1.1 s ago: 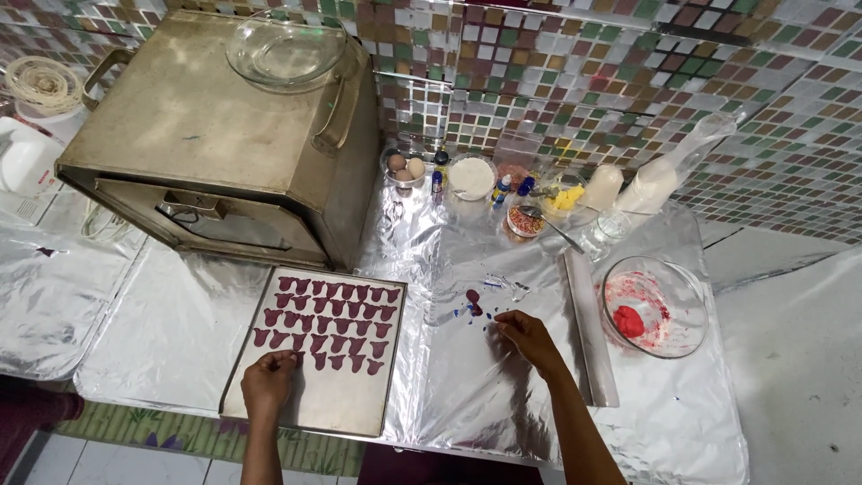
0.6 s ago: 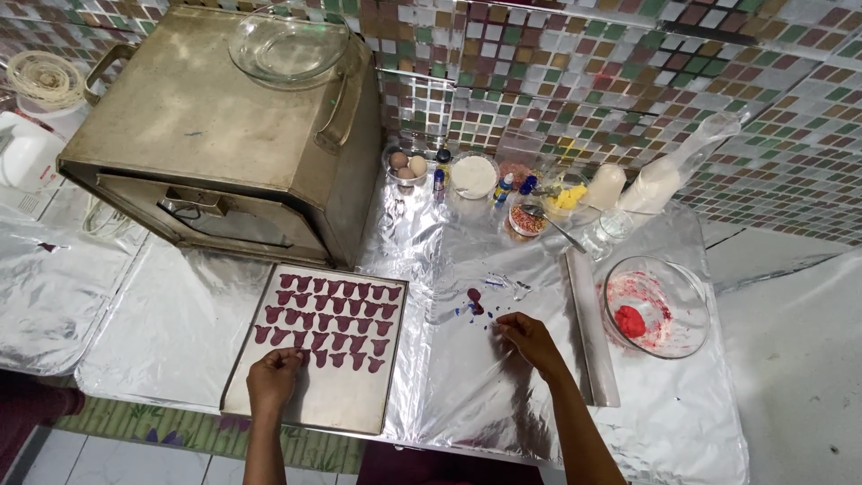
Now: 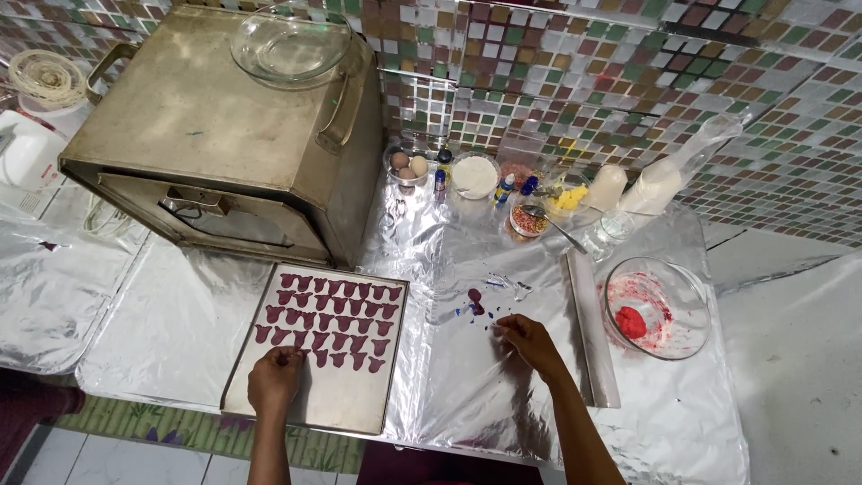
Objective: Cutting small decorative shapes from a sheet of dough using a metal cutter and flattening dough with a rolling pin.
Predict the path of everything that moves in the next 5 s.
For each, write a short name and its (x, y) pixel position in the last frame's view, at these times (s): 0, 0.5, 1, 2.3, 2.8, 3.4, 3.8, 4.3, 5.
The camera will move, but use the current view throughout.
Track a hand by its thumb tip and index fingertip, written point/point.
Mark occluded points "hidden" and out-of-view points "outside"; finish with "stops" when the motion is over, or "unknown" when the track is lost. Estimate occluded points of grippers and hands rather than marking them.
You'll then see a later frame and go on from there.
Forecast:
small purple dough lump: (474, 296) (474, 296) (474, 296) (481, 302) (489, 299) (486, 302) (485, 298) (488, 302) (494, 310)
left hand: (299, 353)/(298, 354) (298, 352)/(292, 361) (295, 351)/(293, 360) (460, 295)/(468, 284) (486, 292)/(491, 291) (483, 293)/(488, 290) (476, 288)/(482, 280) (479, 291)/(490, 286) (480, 296)/(490, 303)
right hand: (500, 328)/(496, 325) (506, 329)/(500, 325) (507, 328)/(501, 325) (488, 304)/(486, 299) (492, 298)/(488, 293) (489, 308)/(486, 302) (494, 310)/(484, 295) (488, 307)/(488, 288) (496, 314)/(500, 287)

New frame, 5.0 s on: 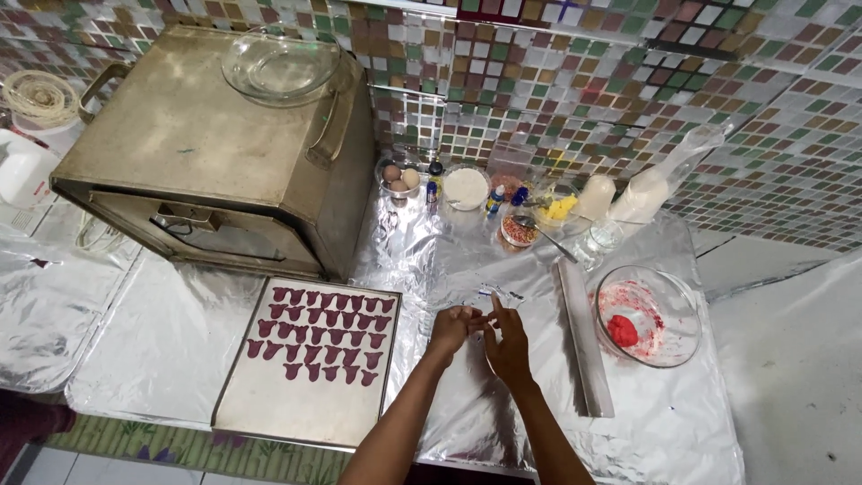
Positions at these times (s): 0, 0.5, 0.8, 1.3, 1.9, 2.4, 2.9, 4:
small purple dough lump: (485, 321) (506, 313) (518, 309) (536, 303) hidden hidden (549, 302) (549, 302)
left hand: (472, 306)/(481, 313) (477, 307)/(483, 316) (470, 314)/(480, 322) (467, 324)/(476, 324) (447, 331)/(456, 329) (441, 327)/(450, 324) (346, 302)/(354, 296) (269, 322)/(280, 307)
right hand: (488, 324)/(491, 297) (483, 333)/(473, 309) (476, 333)/(474, 310) (536, 302)/(539, 291) (546, 298)/(547, 297) (533, 301)/(537, 285) (452, 343)/(449, 337) (430, 374)/(422, 376)

